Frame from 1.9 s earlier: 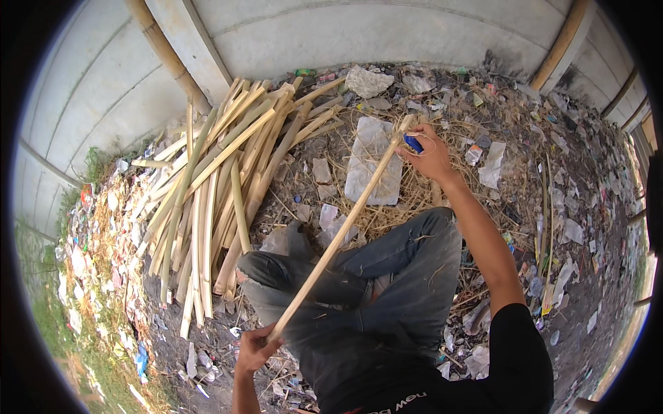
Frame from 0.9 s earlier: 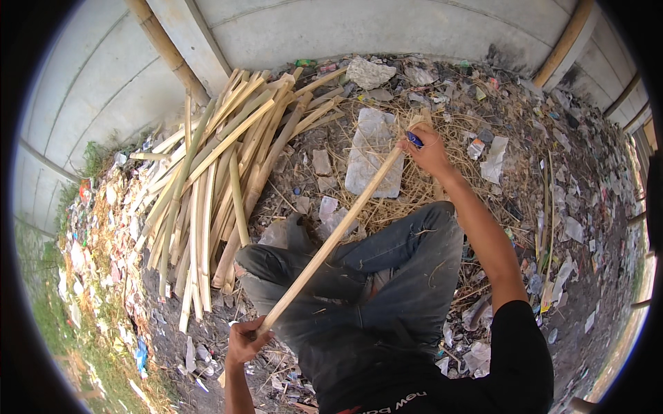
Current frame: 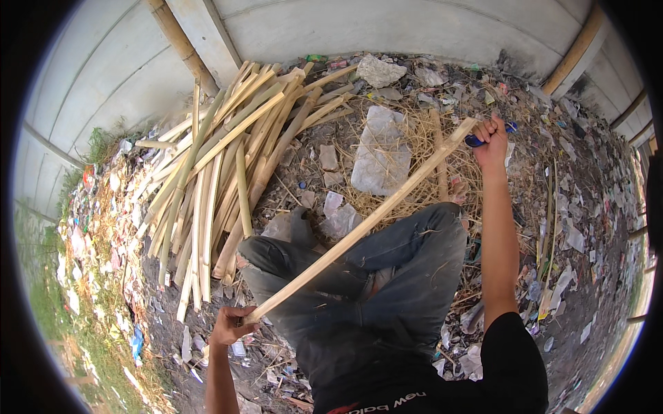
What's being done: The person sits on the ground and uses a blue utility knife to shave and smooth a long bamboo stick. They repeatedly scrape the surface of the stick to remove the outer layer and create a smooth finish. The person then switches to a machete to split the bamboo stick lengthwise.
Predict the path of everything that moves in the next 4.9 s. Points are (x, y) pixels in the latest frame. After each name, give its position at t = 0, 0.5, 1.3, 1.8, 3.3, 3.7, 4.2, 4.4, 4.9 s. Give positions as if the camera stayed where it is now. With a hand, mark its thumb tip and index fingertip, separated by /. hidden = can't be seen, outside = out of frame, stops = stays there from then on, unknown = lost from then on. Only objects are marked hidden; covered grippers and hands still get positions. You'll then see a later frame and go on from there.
long bamboo strip: (363, 228) (338, 185) (353, 170) (354, 166) (356, 168) (358, 168) (369, 173) (375, 172) (333, 157)
blue utility knife: (485, 135) (417, 172) (349, 227) (348, 230) (341, 251) (340, 256) (342, 267) (362, 270) (353, 219)
left hand: (257, 329)/(255, 313) (294, 302)/(283, 288) (318, 286)/(306, 272) (323, 281)/(315, 268) (331, 281)/(326, 260) (332, 281)/(326, 258) (338, 288)/(333, 263) (339, 292)/(337, 266) (312, 270)/(304, 249)
right hand: (496, 113)/(494, 128) (416, 173)/(413, 185) (345, 224)/(362, 230) (338, 238)/(350, 240) (331, 256)/(345, 258) (330, 261)/(349, 262) (334, 266)/(364, 283) (348, 262)/(375, 281) (337, 231)/(347, 225)

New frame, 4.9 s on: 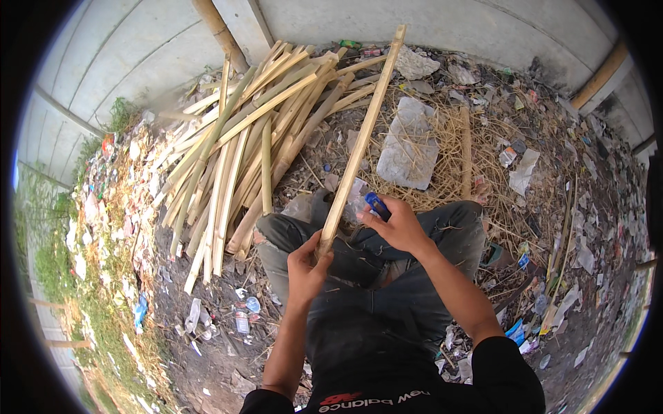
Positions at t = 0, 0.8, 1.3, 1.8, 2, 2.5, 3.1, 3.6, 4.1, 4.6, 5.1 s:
long bamboo strip: (363, 142) (391, 161) (370, 145) (368, 141) (372, 145) (371, 147) (381, 155) (381, 149) (383, 195) (369, 204) (367, 204)
blue utility knife: (377, 206) (361, 250) (372, 247) (346, 247) (368, 200) (347, 249) (427, 126) (367, 209) (459, 115) (470, 120) (444, 120)
left hand: (329, 253)/(323, 231) (349, 273)/(356, 249) (330, 259)/(338, 235) (331, 254)/(340, 233) (331, 263)/(338, 242) (332, 261)/(340, 239) (321, 281)/(329, 259) (327, 271)/(328, 246) (304, 303)/(307, 282) (288, 313)/(291, 293) (285, 310)/(287, 291)
right hand: (360, 216)/(371, 211) (351, 262)/(356, 258) (349, 266)/(363, 269) (338, 257)/(361, 249) (358, 206)/(377, 210) (343, 252)/(365, 247) (418, 123)/(427, 145) (363, 217)/(379, 212) (452, 111)/(460, 130) (455, 119)/(463, 120) (434, 123)/(440, 117)

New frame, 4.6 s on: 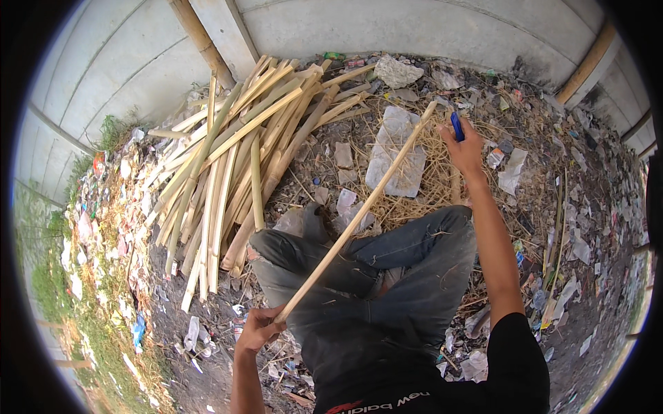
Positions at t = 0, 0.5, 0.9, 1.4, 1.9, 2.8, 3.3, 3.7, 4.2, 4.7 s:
long bamboo strip: (359, 215) (357, 215) (357, 217) (368, 216) (363, 228) (354, 168) (356, 147) (343, 149) (347, 153) (342, 156)
blue utility knife: (456, 125) (430, 127) (436, 123) (456, 122) (447, 135) (423, 164) (353, 218) (328, 261) (340, 240) (345, 217)
left hand: (286, 327)/(288, 307) (283, 324)/(284, 305) (279, 324)/(279, 306) (283, 324)/(286, 306) (279, 327)/(282, 306) (313, 281)/(302, 259) (325, 269)/(311, 249) (321, 268)/(306, 247) (324, 270)/(312, 250) (322, 273)/(312, 256)
right hand: (440, 126)/(448, 126) (420, 131)/(425, 124) (420, 130)/(426, 129) (436, 121)/(438, 124) (440, 142)/(440, 135) (404, 160)/(404, 160) (331, 228)/(340, 225) (327, 264)/(348, 264) (330, 254)/(352, 249) (334, 223)/(357, 226)

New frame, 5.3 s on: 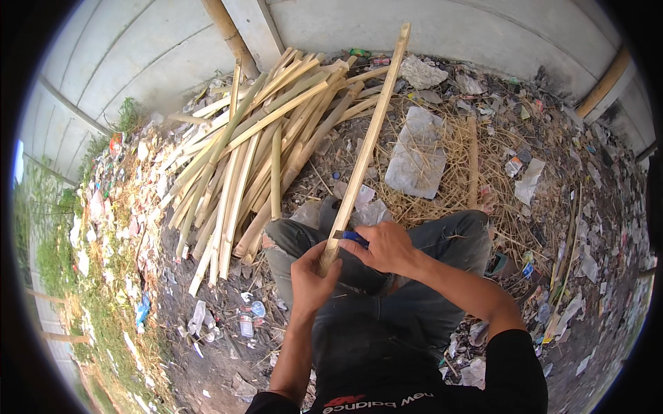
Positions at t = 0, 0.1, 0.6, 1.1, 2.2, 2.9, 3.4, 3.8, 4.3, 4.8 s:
long bamboo strip: (367, 148) (365, 149) (382, 153) (377, 133) (382, 144) (377, 145) (385, 149) (386, 150) (390, 156) (386, 152)
blue utility knife: (352, 237) (351, 238) (414, 151) (350, 225) (355, 248) (364, 230) (359, 243) (353, 241) (356, 245) (356, 249)
left hand: (340, 263)/(332, 244) (336, 266)/(328, 248) (336, 277)/(330, 258) (339, 261)/(336, 241) (345, 268)/(344, 243) (340, 261)/(334, 235) (343, 266)/(339, 242) (342, 268)/(339, 243) (343, 269)/(340, 244) (341, 263)/(336, 239)
right hand: (343, 249)/(367, 245) (342, 246)/(364, 243) (403, 145)/(410, 169) (353, 229)/(358, 226) (342, 252)/(362, 258) (356, 231)/(368, 238) (350, 245)/(361, 254) (348, 244)/(361, 262) (348, 251)/(362, 263) (340, 259)/(355, 251)

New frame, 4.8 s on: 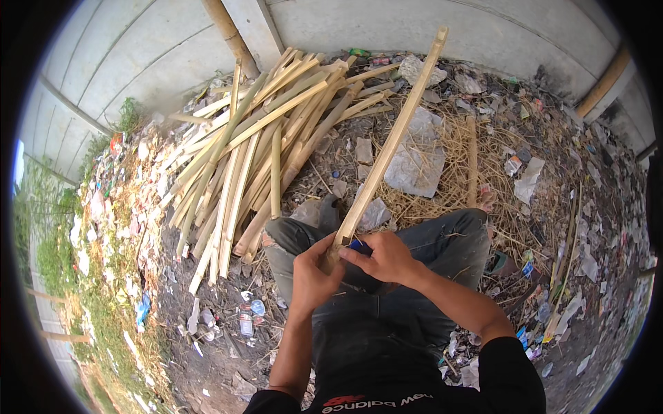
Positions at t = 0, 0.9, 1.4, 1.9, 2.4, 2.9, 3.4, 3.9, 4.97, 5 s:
long bamboo strip: (388, 150) (365, 160) (380, 160) (377, 158) (379, 161) (383, 165) (383, 159) (384, 159) (374, 149) (375, 151)
blue utility knife: (357, 245) (381, 212) (361, 228) (364, 221) (355, 229) (357, 232) (362, 237) (360, 241) (351, 235) (350, 236)
left hand: (342, 260)/(338, 235) (332, 258)/(320, 233) (336, 258)/(327, 235) (338, 259)/(328, 238) (339, 262)/(328, 240) (337, 262)/(329, 238) (338, 257)/(329, 233) (338, 257)/(329, 233) (332, 254)/(323, 229) (332, 254)/(324, 229)
right hand: (342, 256)/(357, 248) (373, 213)/(382, 219) (353, 229)/(363, 237) (357, 220)/(364, 236) (349, 233)/(359, 248) (350, 237)/(363, 251) (348, 239)/(361, 245) (344, 245)/(360, 249) (336, 247)/(347, 238) (335, 246)/(344, 239)

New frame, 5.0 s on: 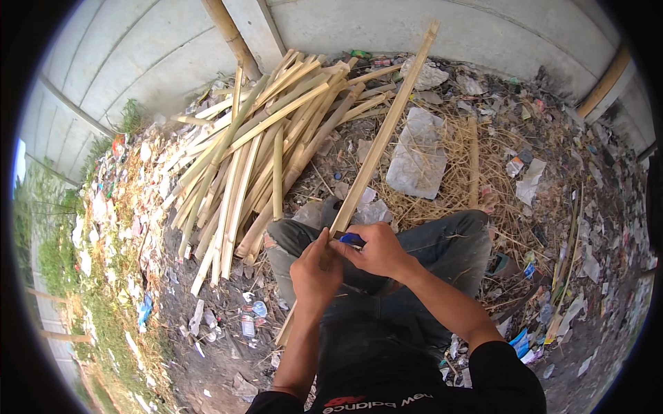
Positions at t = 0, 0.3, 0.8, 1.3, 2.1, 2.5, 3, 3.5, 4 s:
long bamboo strip: (375, 153) (392, 161) (365, 156) (373, 154) (380, 161) (376, 155) (371, 159) (371, 155) (369, 149)
blue utility knife: (350, 238) (370, 242) (369, 222) (356, 226) (348, 242) (358, 232) (350, 241) (357, 224) (346, 230)
right hand: (335, 247)/(345, 241) (354, 261)/(360, 261) (360, 220)/(369, 230) (348, 226)/(360, 241) (341, 244)/(357, 261) (355, 233)/(366, 243) (345, 241)/(358, 254) (350, 228)/(362, 242) (345, 230)/(355, 244)

